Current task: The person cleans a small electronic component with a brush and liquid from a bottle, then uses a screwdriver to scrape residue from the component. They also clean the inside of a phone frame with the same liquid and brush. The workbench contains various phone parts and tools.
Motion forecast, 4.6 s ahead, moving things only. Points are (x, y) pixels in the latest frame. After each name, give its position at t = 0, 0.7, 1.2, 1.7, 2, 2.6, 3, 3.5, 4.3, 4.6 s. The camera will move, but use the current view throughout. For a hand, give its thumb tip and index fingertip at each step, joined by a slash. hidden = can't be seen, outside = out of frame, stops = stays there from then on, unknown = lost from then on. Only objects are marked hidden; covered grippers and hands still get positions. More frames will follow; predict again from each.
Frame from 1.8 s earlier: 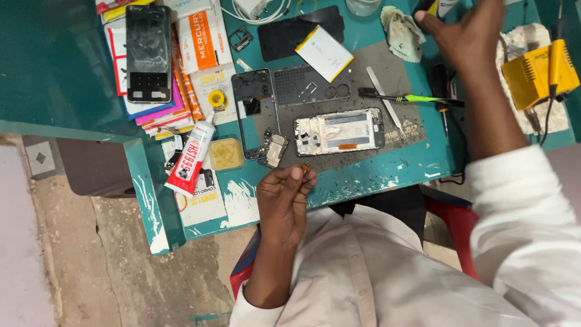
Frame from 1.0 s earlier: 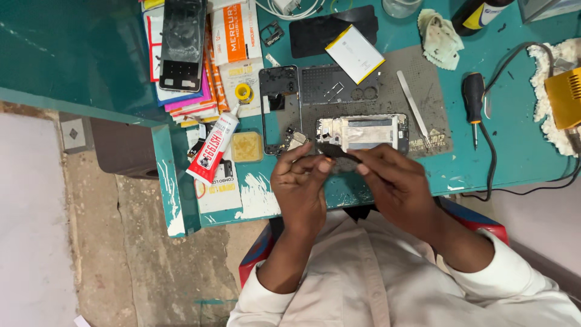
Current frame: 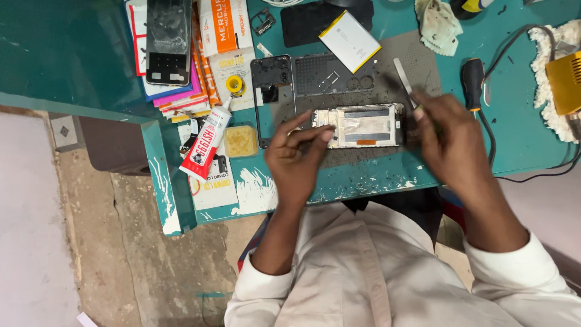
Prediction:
green and black toothbrush: (418, 111) (431, 76) (431, 76) (431, 76) (431, 76) (431, 76) (431, 76) (431, 76) (434, 69) (426, 64)
dark brown bottle: (472, 5) (472, 5) (475, 4) (456, 28) (438, 52) (414, 84) (407, 88) (417, 68) outside outside
tiny phone camera module: (332, 128) (359, 126) stops
tiny phone camera module: hidden hidden (322, 130) (330, 131) (334, 148) (346, 150) (343, 150) (341, 151) (326, 156) (328, 153)
left hand: (329, 135)/(311, 113) (304, 130)/(303, 126) (321, 133)/(318, 125) (324, 138)/(323, 136) (325, 147)/(321, 149) (336, 150)/(319, 150) (334, 149)/(315, 153) (332, 151)/(313, 154) (318, 158)/(303, 159) (320, 155)/(302, 158)
right hand: (422, 117)/(417, 95) (431, 69)/(450, 52) (457, 22)/outside unknown

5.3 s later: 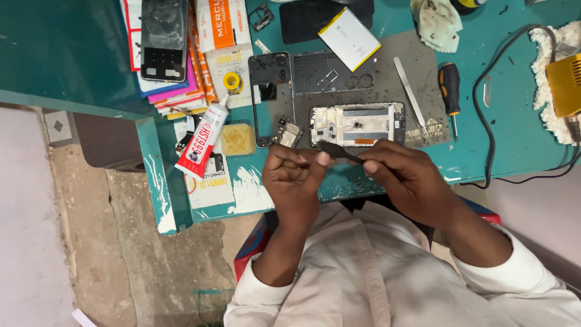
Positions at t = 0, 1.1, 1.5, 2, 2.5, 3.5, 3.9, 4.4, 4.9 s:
green and black toothbrush: (365, 163) (452, 114) (418, 92) stops
dark brown bottle: (468, 4) (468, 4) (468, 4) outside (488, 18) (422, 95) (420, 94) (455, 33) (463, 3)
tiny phone camera module: (329, 156) (364, 127) stops
tiny phone component: hidden hidden hidden hidden (334, 127) (349, 139) (350, 139) (346, 153) (327, 162)
left hand: (322, 155)/(300, 160) (323, 123)/(320, 115) (330, 132)/(326, 126) (325, 132)/(326, 128) (334, 134)/(331, 126) (348, 151)/(342, 145) (349, 152)/(343, 145) (342, 160)/(334, 152) (325, 170)/(301, 156)
right hand: (373, 165)/(362, 157) (442, 121)/(438, 109) (430, 70)/(445, 54) (453, 1)/outside (453, 50)/(508, 12) (409, 118)/(401, 112) (405, 118)/(393, 110) (445, 57)/(476, 22) (458, 11)/outside

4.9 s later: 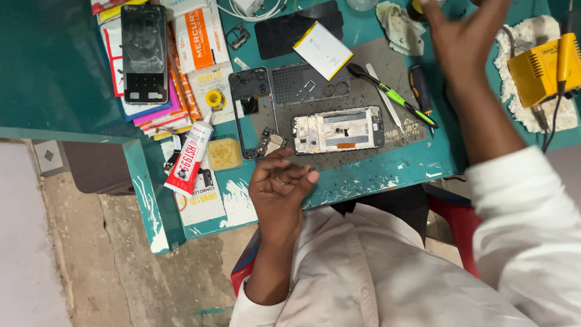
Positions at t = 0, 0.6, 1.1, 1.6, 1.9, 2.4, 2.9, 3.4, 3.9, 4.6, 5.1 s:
green and black toothbrush: (392, 94) (388, 105) (368, 147) (386, 127) (408, 113) (402, 98) (412, 106) stops
dark brown bottle: (427, 6) (427, 6) hidden hidden hidden hidden hidden (444, 15) (405, 86) (383, 96) (384, 95)
tiny phone component: (314, 169) (314, 157) (324, 157) (316, 141) (331, 131) hidden hidden hidden hidden hidden hidden
tiny phone component: hidden hidden hidden hidden hidden hidden hidden (318, 134) (320, 136) (331, 152) (332, 153)
left hand: (313, 177)/(289, 165) (316, 164)/(291, 152) (324, 167)/(301, 150) (316, 149)/(294, 133) (332, 134)/(324, 110) (310, 149)/(308, 139) (306, 152)/(305, 147) (310, 143)/(311, 132) (315, 146)/(315, 138) (329, 160)/(311, 142) (331, 160)/(314, 143)
right hand: (424, 16)/(454, 0) (375, 114)/(370, 105) (366, 160)/(353, 145) (378, 134)/(371, 125) (396, 114)/(393, 104) (405, 76)/(410, 69) unknown

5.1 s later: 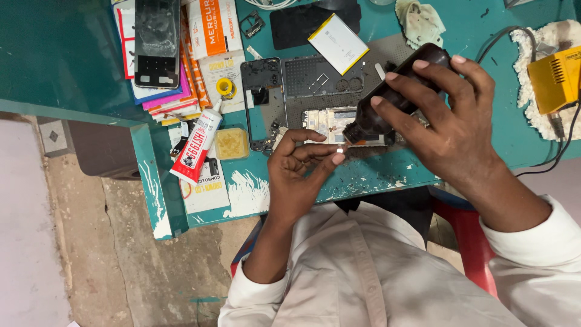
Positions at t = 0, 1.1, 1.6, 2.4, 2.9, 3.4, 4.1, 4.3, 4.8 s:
green and black toothbrush: (426, 106) (426, 106) (426, 106) (409, 95) (416, 100) (421, 100) (371, 154) (374, 158) (369, 155)
dark brown bottle: (399, 93) (448, 23) outside stops
tiny phone component: (340, 149) (336, 150) (325, 148) (324, 140) (332, 133) (328, 142) (334, 149) (333, 148) (326, 143)
left hand: (339, 157)/(322, 138) (331, 161)/(323, 144) (323, 157)/(322, 144) (320, 146)/(322, 138) (326, 143)/(328, 134) (324, 148)/(316, 143) (335, 153)/(320, 150) (332, 153)/(316, 153) (321, 150)/(304, 151)
right hand: (389, 110)/(379, 103) (438, 53)/(465, 18) (432, 12)/outside (410, 108)/(408, 98) (418, 107)/(419, 98) (426, 101)/(431, 87) (376, 157)/(364, 157) (380, 158)/(369, 160) (372, 156)/(359, 154)

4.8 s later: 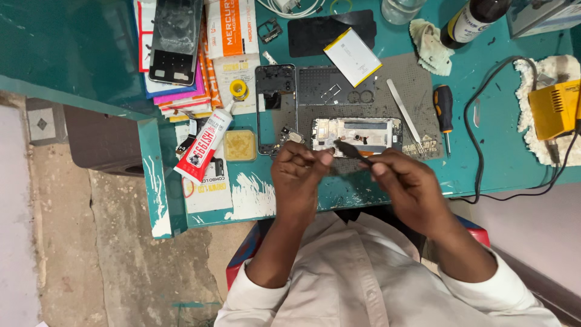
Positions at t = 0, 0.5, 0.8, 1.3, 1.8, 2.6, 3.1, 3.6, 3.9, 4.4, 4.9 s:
green and black toothbrush: (377, 167) (430, 175) (438, 169) (421, 106) stops
tiny phone component: (331, 152) (353, 141) (349, 140) hidden hidden hidden hidden hidden hidden hidden hidden
left hand: (326, 159)/(309, 159) (354, 145)/(347, 136) (327, 136)/(326, 125) (294, 164)/(273, 151) (298, 166)/(276, 151) (346, 168)/(341, 159) (346, 156)/(334, 151) (340, 179)/(333, 189) (337, 185)/(329, 199) (309, 151)/(300, 150) (297, 158)/(280, 135)
right hand: (377, 168)/(363, 165) (428, 173)/(416, 169) (440, 166)/(429, 158) (417, 129)/(422, 111) (349, 154)/(339, 141) (388, 192)/(397, 196) (406, 173)/(412, 174) (419, 165)/(401, 177) (408, 165)/(401, 194) (404, 159)/(399, 178) (392, 162)/(397, 182)

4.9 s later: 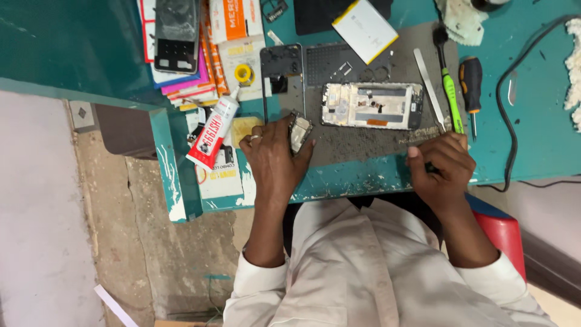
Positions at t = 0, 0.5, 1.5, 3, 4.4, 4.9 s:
dark brown bottle: (490, 4) (490, 4) (490, 4) outside (437, 74) (429, 76)
black hollow phone frame: (283, 89) (283, 89) (337, 91) (333, 159) (355, 185) (355, 183)
small shielded circuit board: (299, 133) (337, 135) (337, 135) hidden hidden hidden
left hand: (310, 142)/(291, 118) (341, 139)/(315, 103) (355, 126)/(307, 87) (267, 114)/(326, 94) (297, 111)/(375, 97) (299, 112)/(373, 101)
right hand: (411, 145)/(416, 166) (410, 145)/(416, 164) (378, 123)/(378, 102) outside (416, 106)/(401, 100) (406, 116)/(388, 104)

